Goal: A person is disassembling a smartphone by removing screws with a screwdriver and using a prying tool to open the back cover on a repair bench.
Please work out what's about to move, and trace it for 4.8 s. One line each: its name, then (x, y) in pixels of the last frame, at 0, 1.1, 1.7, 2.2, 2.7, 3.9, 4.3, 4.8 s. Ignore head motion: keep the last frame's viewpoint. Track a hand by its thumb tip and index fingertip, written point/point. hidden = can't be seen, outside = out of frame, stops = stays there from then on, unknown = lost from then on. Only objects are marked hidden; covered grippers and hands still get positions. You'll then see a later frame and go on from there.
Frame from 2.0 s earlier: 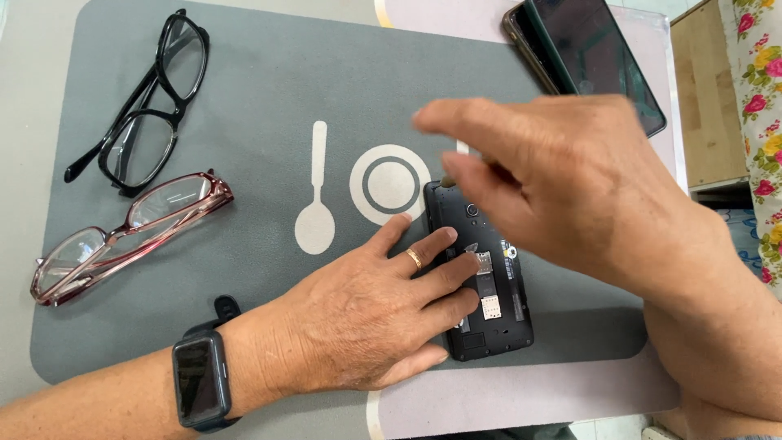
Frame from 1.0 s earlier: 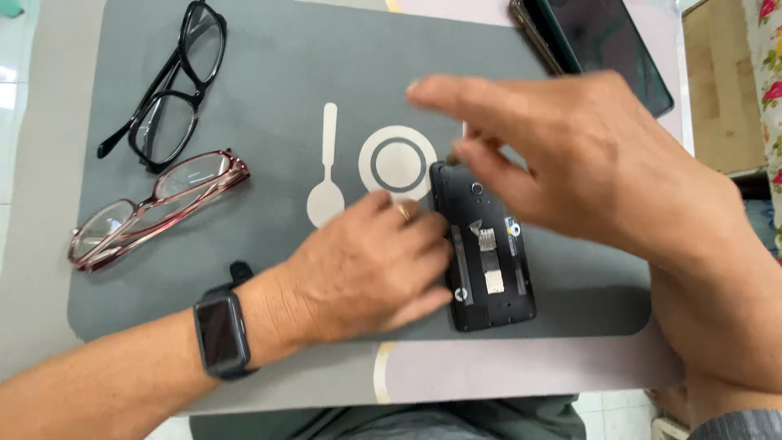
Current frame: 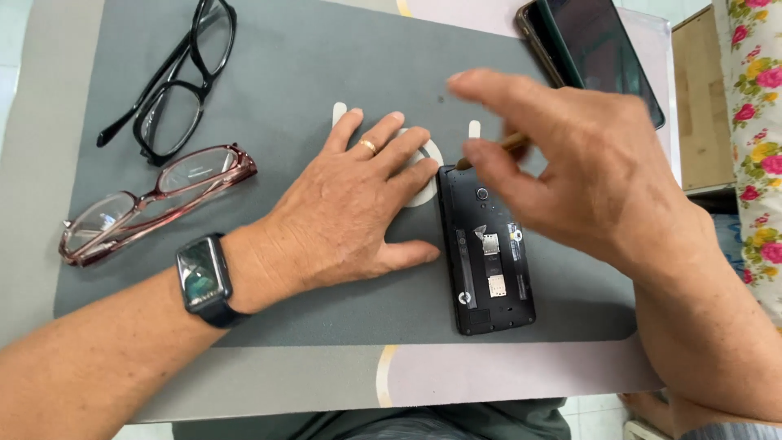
gold precision screwdriver: (507, 143) (511, 146) (542, 222) (503, 226) (520, 222) (526, 220) (505, 223) hidden
left hand: (434, 253)/(430, 164) (426, 248)/(424, 171) (425, 246)/(438, 172) (427, 247)/(439, 171) (427, 245)/(446, 177) (429, 245)/(449, 186) stops
right hand: (476, 142)/(459, 88) (486, 131)/(466, 97) (565, 193)/(541, 182) (536, 197)/(495, 201) (496, 222)/(488, 182) (490, 208)/(504, 175) (515, 213)/(482, 190) (494, 224)/(474, 225)

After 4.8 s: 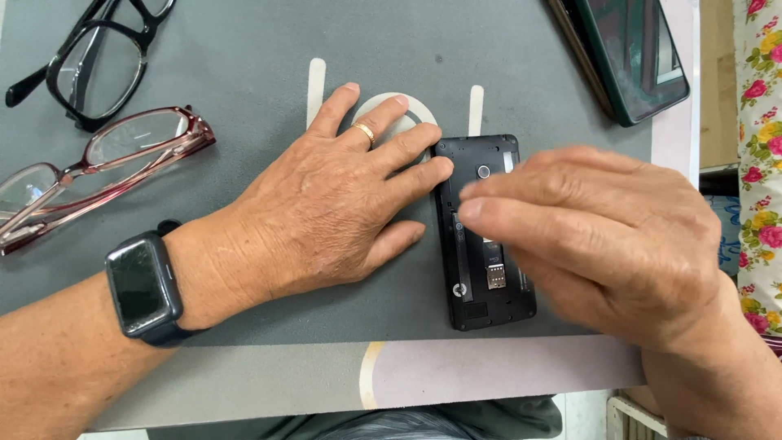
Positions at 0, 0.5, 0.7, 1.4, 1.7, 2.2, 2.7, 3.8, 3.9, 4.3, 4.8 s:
gold precision screwdriver: hidden hidden hidden (518, 210) (481, 214) (477, 212) hidden (528, 211) (486, 212) stops
left hand: (418, 231)/(438, 168) (419, 238)/(444, 158) (420, 255)/(441, 153) (425, 266)/(445, 166) stops
right hand: (498, 213)/(473, 213) (516, 213)/(476, 196) (511, 213)/(482, 190) (503, 194)/(494, 159) (505, 195)/(488, 171) (492, 204)/(484, 172) (524, 224)/(474, 215) (488, 200)/(507, 162) (506, 189)/(503, 169) (531, 208)/(484, 193) (512, 201)/(487, 177)

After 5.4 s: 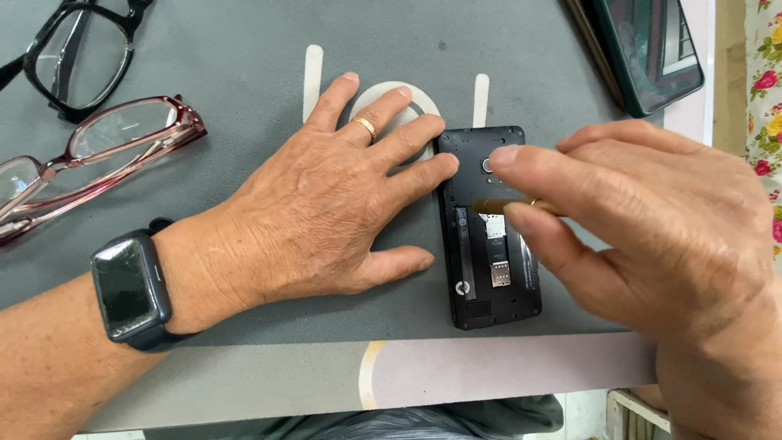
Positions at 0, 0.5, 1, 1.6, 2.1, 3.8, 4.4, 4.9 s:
gold precision screwdriver: (533, 205) (506, 209) (499, 229) (501, 226) (517, 223) hidden hidden (458, 210)
left hand: (425, 262)/(448, 164) (424, 265)/(446, 163) (423, 264)/(444, 166) (425, 262)/(447, 163) (423, 263)/(448, 165) (257, 254)/(306, 269) (193, 193)/(265, 186) (386, 184)/(411, 156)
right hand: (517, 195)/(508, 159) (540, 195)/(497, 171) (551, 206)/(507, 205) (544, 194)/(503, 187) (510, 212)/(493, 177) (411, 187)/(356, 187) (426, 158)/(429, 186) (444, 213)/(430, 171)

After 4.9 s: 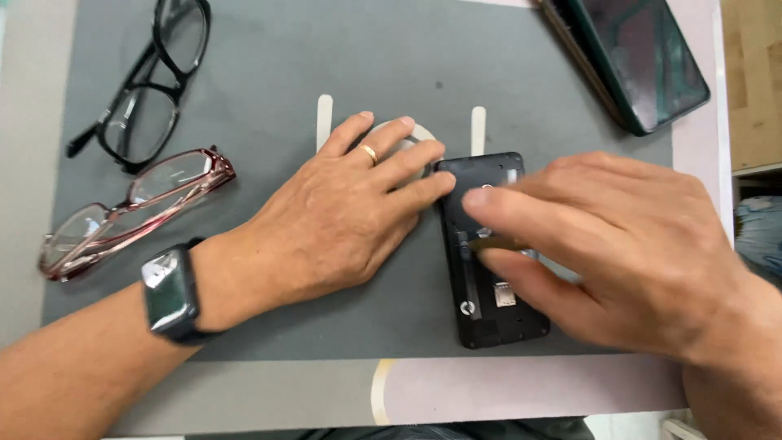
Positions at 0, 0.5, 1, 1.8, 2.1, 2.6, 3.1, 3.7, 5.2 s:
gold precision screwdriver: (507, 244) (562, 267) (573, 252) (536, 253) (527, 252) (521, 253) (542, 252) (565, 271) (558, 257)
left hand: (420, 207)/(446, 180) (406, 233)/(483, 196) (439, 237)/(471, 190) (437, 237)/(465, 192) (439, 234)/(473, 194) (438, 237)/(461, 199) (438, 242)/(465, 196) (441, 240)/(474, 202) (436, 232)/(460, 196)
right hand: (489, 245)/(480, 203) (587, 285)/(579, 239) (581, 265)/(563, 202) (549, 263)/(548, 215) (566, 246)/(532, 221) (558, 276)/(536, 255) (548, 263)/(555, 213) (553, 307)/(528, 288) (560, 281)/(524, 268)

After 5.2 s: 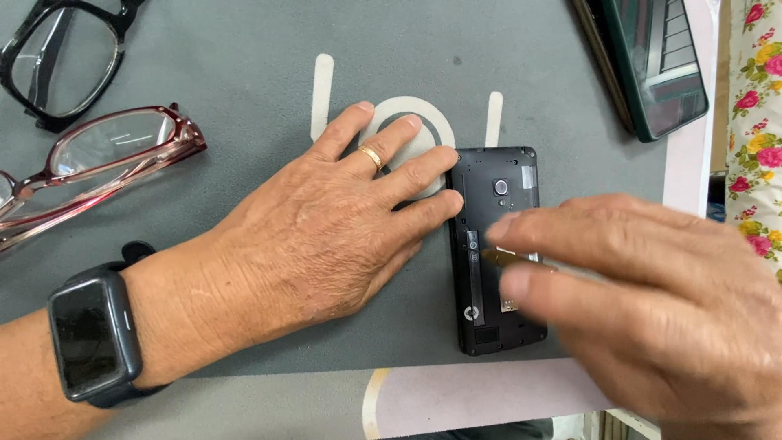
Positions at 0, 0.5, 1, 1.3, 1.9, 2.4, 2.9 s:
gold precision screwdriver: (550, 264) (491, 258) (504, 257) (504, 257) (529, 256) (563, 265) hidden
right hand: (552, 289)/(515, 277) (539, 290)/(522, 274) (565, 274)/(528, 247) (547, 276)/(524, 247) (537, 255)/(543, 209) (540, 293)/(536, 253) (553, 245)/(548, 228)

